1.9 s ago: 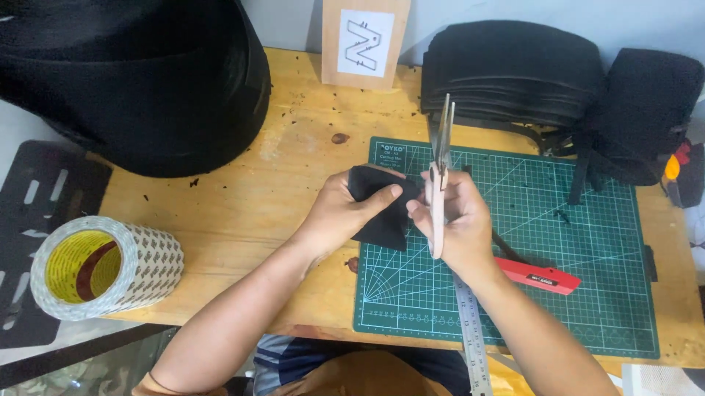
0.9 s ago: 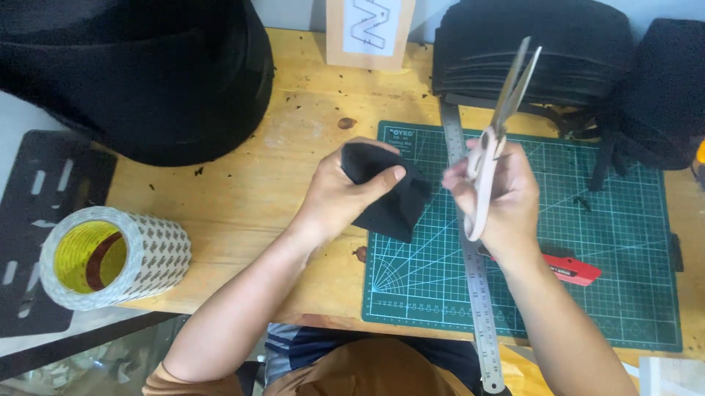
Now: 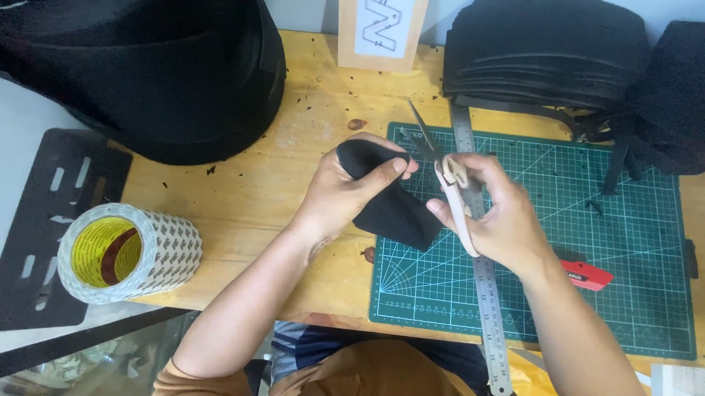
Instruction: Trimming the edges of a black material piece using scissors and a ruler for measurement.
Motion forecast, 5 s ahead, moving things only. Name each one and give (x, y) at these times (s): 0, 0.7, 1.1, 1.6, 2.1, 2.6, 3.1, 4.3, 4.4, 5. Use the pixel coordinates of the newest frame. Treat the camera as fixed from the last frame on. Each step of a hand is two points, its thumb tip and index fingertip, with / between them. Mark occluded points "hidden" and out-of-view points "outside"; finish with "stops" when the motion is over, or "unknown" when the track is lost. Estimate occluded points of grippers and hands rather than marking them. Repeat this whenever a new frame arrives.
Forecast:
black fabric piece: (388, 202) (393, 206) (393, 205) (392, 206) (391, 219) (390, 220) (389, 221) (410, 210) (409, 208) (389, 220)
scissors with pale pink handles: (445, 174) (430, 182) (430, 180) (428, 184) (431, 188) (428, 188) (426, 186) (500, 141) (496, 143) (447, 178)
left hand: (405, 163)/(405, 153) (401, 172)/(405, 158) (402, 173)/(406, 160) (405, 171)/(404, 164) (410, 171)/(406, 167) (411, 172)/(406, 170) (412, 172)/(404, 173) (401, 159)/(410, 147) (399, 153)/(409, 143) (399, 151)/(409, 151)
right hand: (435, 208)/(448, 160) (431, 211)/(446, 164) (431, 210)/(446, 165) (427, 221)/(434, 180) (419, 234)/(416, 201) (422, 235)/(421, 199) (421, 229)/(424, 195) (456, 179)/(479, 154) (454, 182)/(473, 155) (427, 216)/(431, 182)

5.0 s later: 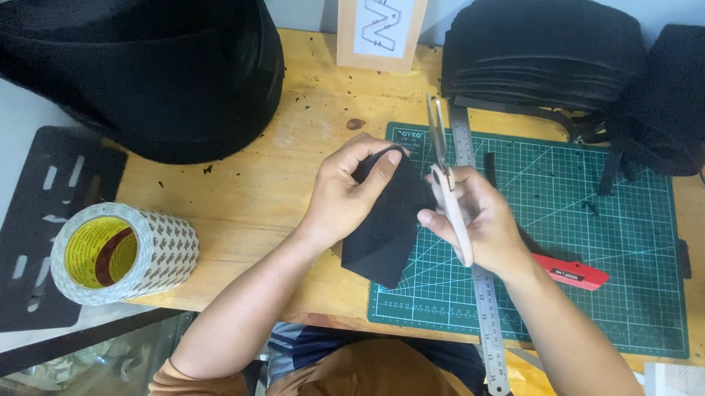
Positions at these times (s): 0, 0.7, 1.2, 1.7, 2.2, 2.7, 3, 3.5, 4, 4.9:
black fabric piece: (388, 220) (389, 224) (390, 223) (389, 223) (390, 224) (389, 225) (389, 227) (390, 223) (391, 223) (405, 228)
scissors with pale pink handles: (445, 178) (434, 182) (431, 183) (430, 183) (430, 180) (428, 181) (428, 181) (464, 172) (457, 183) (439, 190)
left hand: (398, 151)/(408, 151) (401, 168)/(415, 166) (403, 170)/(415, 168) (406, 172)/(416, 171) (409, 168)/(423, 168) (406, 171)/(417, 164) (408, 164)/(418, 169) (407, 163)/(417, 165) (399, 156)/(409, 158) (408, 169)/(410, 169)
right hand: (425, 217)/(430, 183) (440, 216)/(451, 166) (439, 214)/(449, 170) (437, 213)/(447, 172) (438, 206)/(445, 174) (433, 214)/(441, 172) (430, 215)/(435, 181) (435, 215)/(442, 179) (440, 224)/(437, 195) (430, 242)/(425, 201)

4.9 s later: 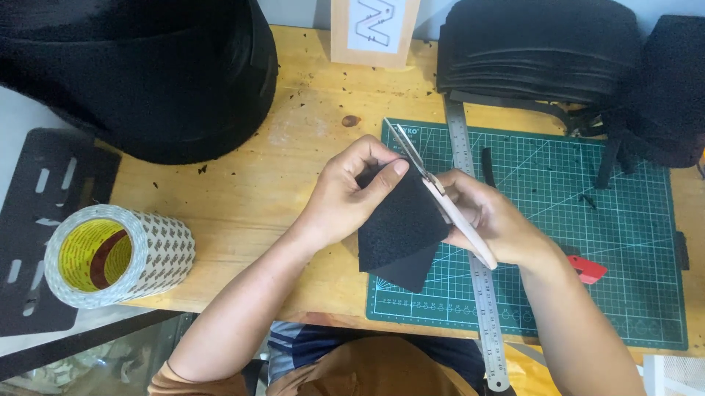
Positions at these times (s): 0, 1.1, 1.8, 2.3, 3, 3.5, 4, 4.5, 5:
black fabric piece: (400, 225) (396, 234) (394, 234) (394, 235) (404, 230) (421, 209) (469, 151) (431, 137) (414, 146)
scissors with pale pink handles: (434, 186) (432, 188) (432, 189) (431, 189) (474, 161) (499, 142) (658, 98) (582, 99) (539, 107)
left hand: (402, 165)/(403, 165) (400, 165)/(401, 176) (402, 165)/(403, 175) (403, 169)/(404, 179) (416, 175)/(425, 164) (413, 193)/(423, 171) (370, 152)/(362, 153) (335, 106)/(336, 92) (304, 92)/(317, 100)
right hand: (426, 238)/(420, 197) (436, 240)/(426, 202) (440, 237)/(426, 202) (439, 237)/(425, 203) (433, 201)/(446, 164) (455, 179)/(481, 144) (574, 129)/(621, 111) (526, 134)/(566, 110) (496, 146)/(532, 119)

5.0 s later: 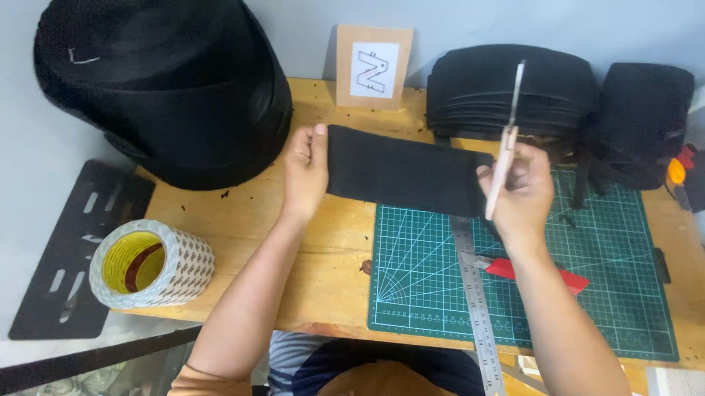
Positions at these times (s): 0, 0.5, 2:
black fabric piece: (408, 172) (368, 156) (405, 179)
scissors with pale pink handles: (509, 137) (469, 165) (486, 233)
left hand: (315, 128)/(326, 135) (325, 129)/(325, 121) (341, 140)/(349, 124)
right hand: (478, 171)/(506, 148) (462, 192)/(484, 171) (464, 180)/(479, 174)

